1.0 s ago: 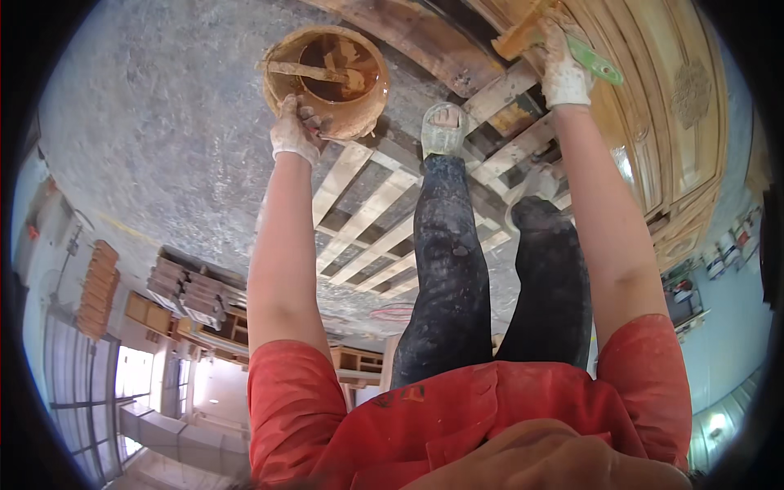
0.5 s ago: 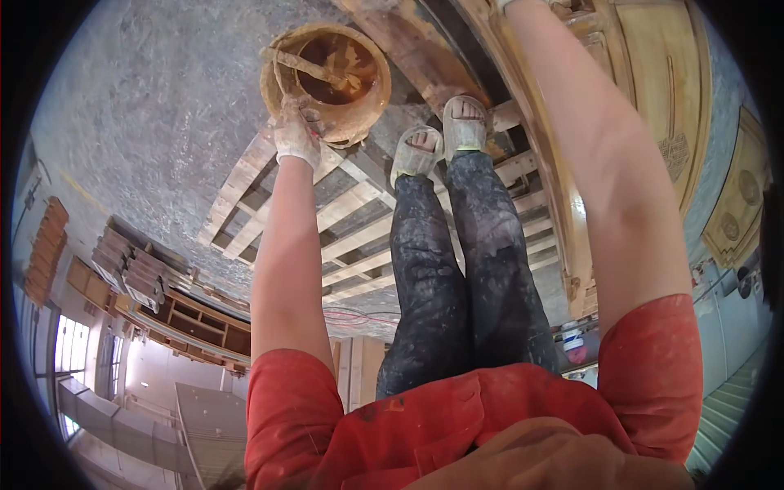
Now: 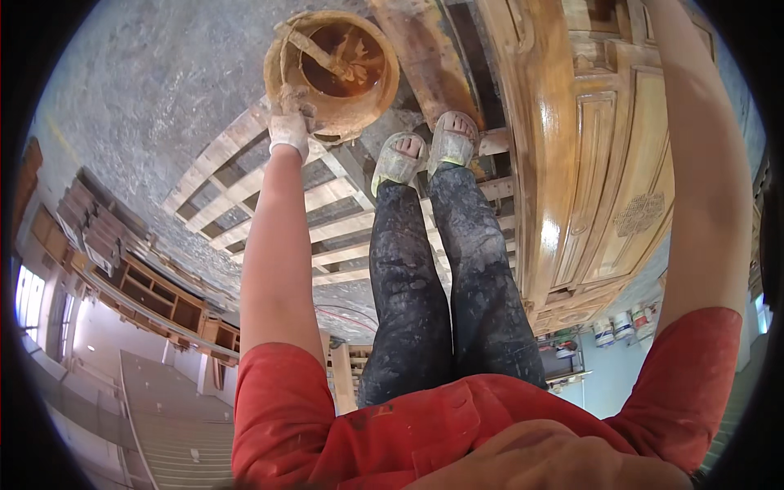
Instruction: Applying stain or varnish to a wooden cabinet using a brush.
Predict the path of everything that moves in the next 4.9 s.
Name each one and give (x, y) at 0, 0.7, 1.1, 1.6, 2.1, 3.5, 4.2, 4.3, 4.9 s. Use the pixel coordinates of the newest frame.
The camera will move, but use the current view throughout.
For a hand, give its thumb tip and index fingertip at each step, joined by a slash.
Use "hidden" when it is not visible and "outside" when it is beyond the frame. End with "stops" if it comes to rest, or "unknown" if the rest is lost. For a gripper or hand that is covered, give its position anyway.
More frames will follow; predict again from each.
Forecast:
stain-coated bucket with wire handle: (332, 76) (327, 77) (333, 76) (337, 76) (323, 97) (334, 102) (449, 257) (465, 262) (477, 267)
green-handled paintbrush: hidden (469, 33) (493, 148) (455, 122) (525, 128) (489, 227) (518, 288) (509, 295) (514, 301)
left hand: (284, 91)/(301, 94) (289, 88)/(307, 88) (288, 91)/(303, 92) (284, 83)/(303, 90) (295, 88)/(311, 88) (307, 89)/(308, 90) (427, 270)/(427, 269) (449, 280)/(447, 278) (473, 285)/(466, 285)

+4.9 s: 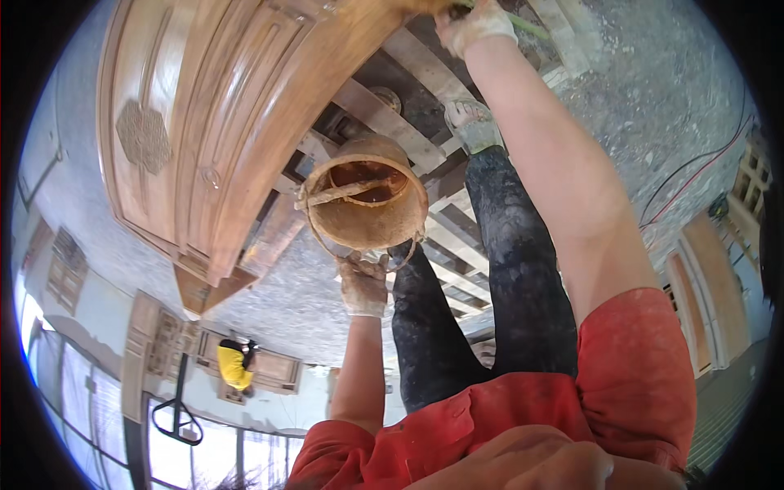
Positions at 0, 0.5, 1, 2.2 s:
green-handled paintbrush: (480, 12) hidden hidden outside
left hand: (340, 256)/(353, 253) (346, 253)/(361, 253) (349, 252)/(365, 251) (358, 243)/(373, 240)

